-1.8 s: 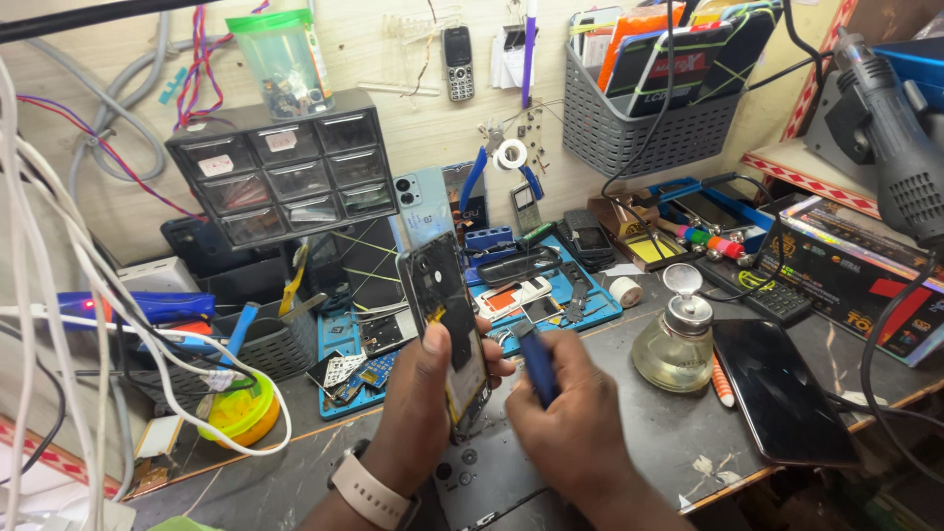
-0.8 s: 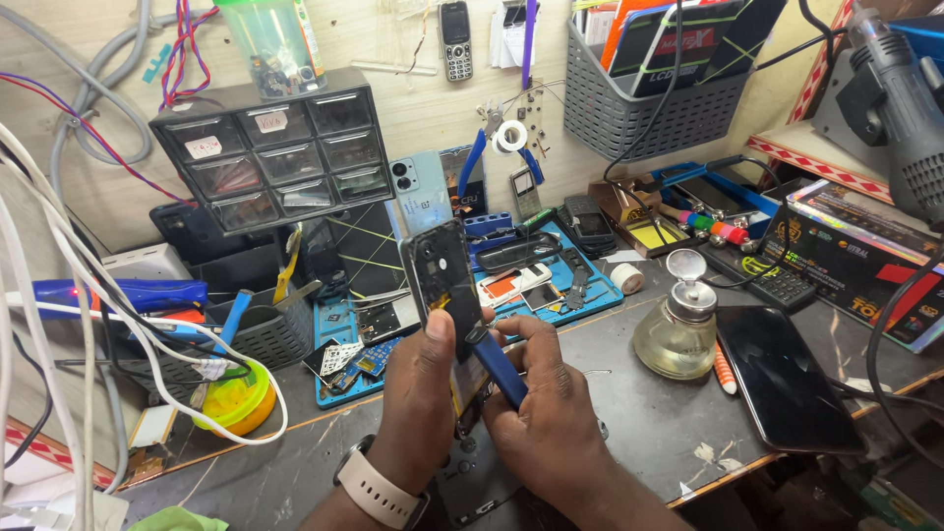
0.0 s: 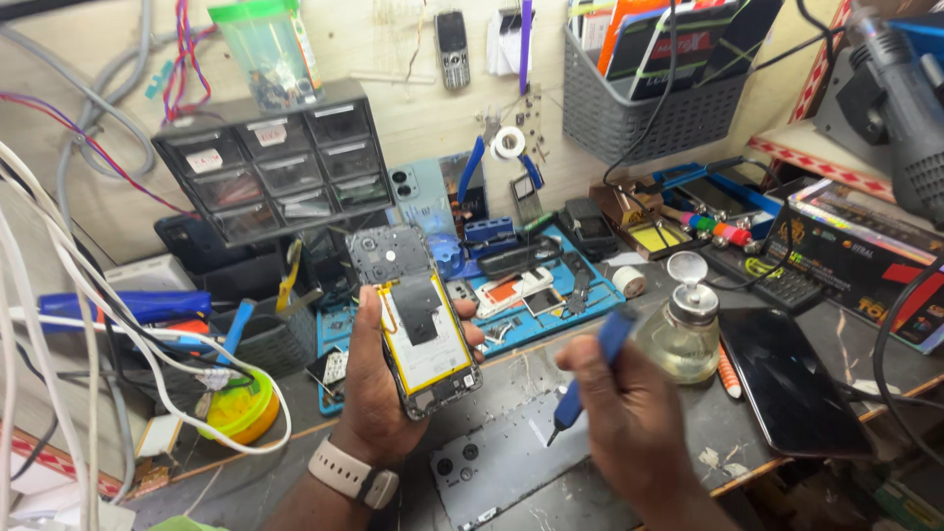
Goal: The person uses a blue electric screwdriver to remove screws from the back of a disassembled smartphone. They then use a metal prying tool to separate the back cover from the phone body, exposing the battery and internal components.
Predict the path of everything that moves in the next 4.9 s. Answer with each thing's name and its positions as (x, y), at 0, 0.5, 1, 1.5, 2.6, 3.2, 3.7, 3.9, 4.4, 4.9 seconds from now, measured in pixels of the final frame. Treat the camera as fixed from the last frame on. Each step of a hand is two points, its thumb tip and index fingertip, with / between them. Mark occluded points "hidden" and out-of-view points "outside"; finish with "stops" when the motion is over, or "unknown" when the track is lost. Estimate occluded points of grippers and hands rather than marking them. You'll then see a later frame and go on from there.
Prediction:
smartphone with exposed battery: (416, 322) (434, 325) (440, 327) (429, 327) (461, 334) stops
blue electric screwdriver: (590, 375) (603, 401) (597, 403) (594, 410) (591, 426) stops
left hand: (358, 293)/(444, 292) (384, 294)/(463, 298) (393, 297)/(475, 306) (379, 300)/(465, 305) (430, 311)/(499, 330) (439, 313)/(504, 335) stops
right hand: (582, 351)/(567, 365) (603, 401)/(609, 377) (591, 421)/(595, 392) (593, 418)/(600, 395) (584, 420)/(588, 415) (580, 426)/(582, 426) stops

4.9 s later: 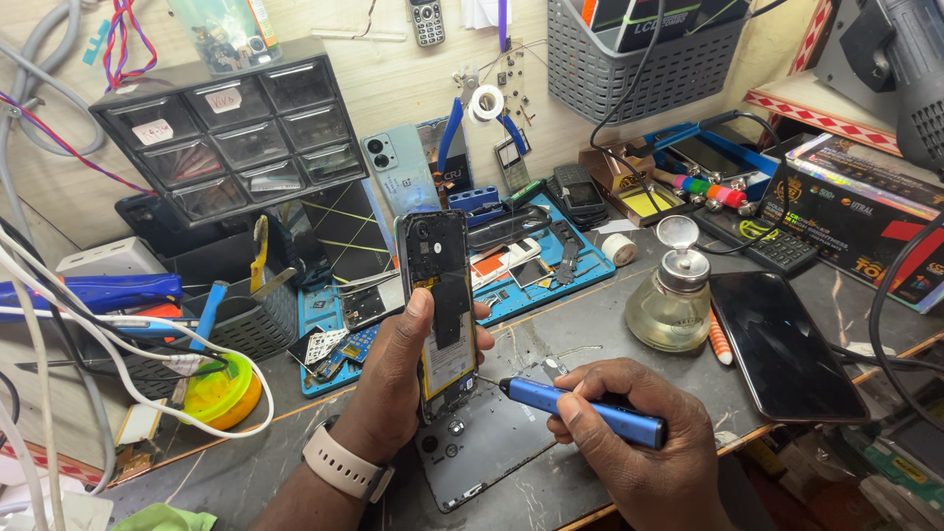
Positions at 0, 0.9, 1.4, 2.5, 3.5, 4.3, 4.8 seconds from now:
smartphone with exposed battery: (441, 314) (433, 316) (431, 322) (424, 310) (433, 321) (460, 341) (470, 362)
blue electric screwdriver: (578, 410) (603, 397) (599, 370) (466, 403) stops
left hand: (413, 292)/(483, 312) (400, 283)/(473, 319) (370, 274)/(489, 307) (452, 298)/(430, 319) (447, 298)/(433, 327) (431, 298)/(445, 342) (455, 305)/(478, 360)
right hand: (572, 404)/(572, 405) (582, 391)/(588, 384) (592, 382)/(593, 338) (501, 384)/(487, 346) (495, 394)/(482, 368) (498, 345)/(503, 292) (503, 356)/(520, 313)

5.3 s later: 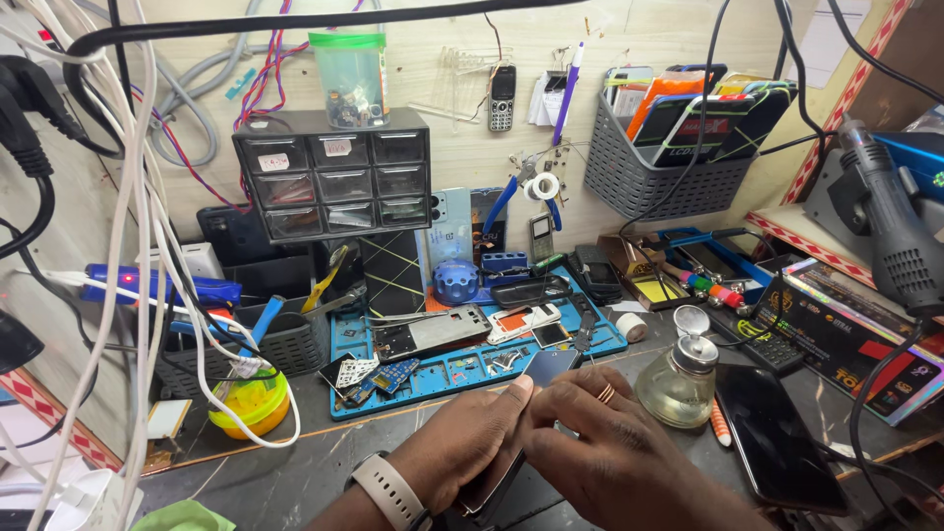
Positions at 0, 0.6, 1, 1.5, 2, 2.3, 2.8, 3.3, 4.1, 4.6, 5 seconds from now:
smartphone with exposed battery: (516, 428) (522, 436) (522, 440) (537, 456) (536, 462) (539, 469) (533, 466) (527, 468) (516, 459) (522, 461) (519, 442)
left hand: (518, 377)/(524, 434) (523, 383)/(527, 451) (527, 387)/(534, 449) (546, 399)/(531, 474) (547, 406)/(544, 479) (550, 419)/(530, 483) (553, 412)/(524, 496) (558, 419)/(521, 503) (536, 406)/(537, 468) (540, 411)/(531, 472) (530, 402)/(547, 450)
right hand: (533, 457)/(539, 454) (525, 491)/(514, 481) (521, 493)/(527, 478) (561, 459)/(590, 415) (577, 449)/(611, 399) (580, 475)/(630, 417) (585, 466)/(640, 408) (588, 453)/(624, 419) (549, 465)/(575, 423) (537, 477)/(555, 455) (484, 508)/(491, 490)

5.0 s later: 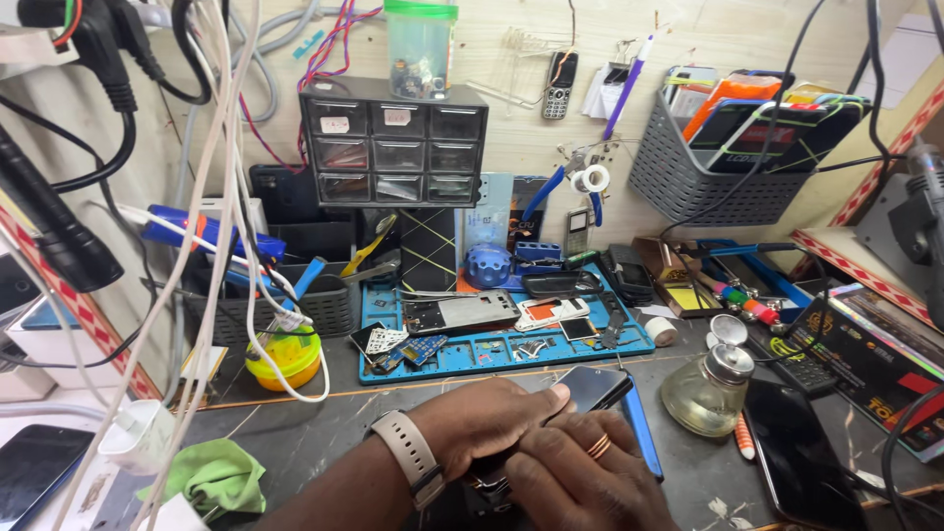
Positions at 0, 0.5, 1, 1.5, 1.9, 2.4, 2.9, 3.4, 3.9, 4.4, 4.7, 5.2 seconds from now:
smartphone with exposed battery: (549, 425) (542, 409) (577, 379) (579, 391) (573, 393) (525, 343) (514, 371) (519, 397) (517, 402) (529, 409) (530, 417) (530, 423)
blue electric screwdriver: (642, 428) (642, 428) (642, 428) (642, 428) (642, 428) (642, 428) (705, 400) (732, 414) (786, 412) (814, 423) (799, 395) (753, 401)
left hand: (560, 388)/(571, 437) (518, 329)/(525, 386) (595, 406)/(593, 393) (597, 411)/(591, 392) (591, 416)/(599, 391) (549, 345)/(557, 347) (480, 277)/(542, 315) (497, 294)/(563, 350) (501, 301)/(565, 356) (512, 312)/(579, 378) (516, 323)/(579, 385) (528, 332)/(573, 398)
right hand: (512, 482)/(522, 466) (570, 443)/(603, 435) (606, 395)/(639, 378) (596, 404)/(643, 391) (592, 404)/(640, 397) (655, 373)/(692, 332) (676, 401)/(702, 393) (697, 425)/(728, 382) (734, 439)/(775, 390) (715, 449)/(768, 375) (708, 419)/(784, 389) (676, 425)/(738, 404)

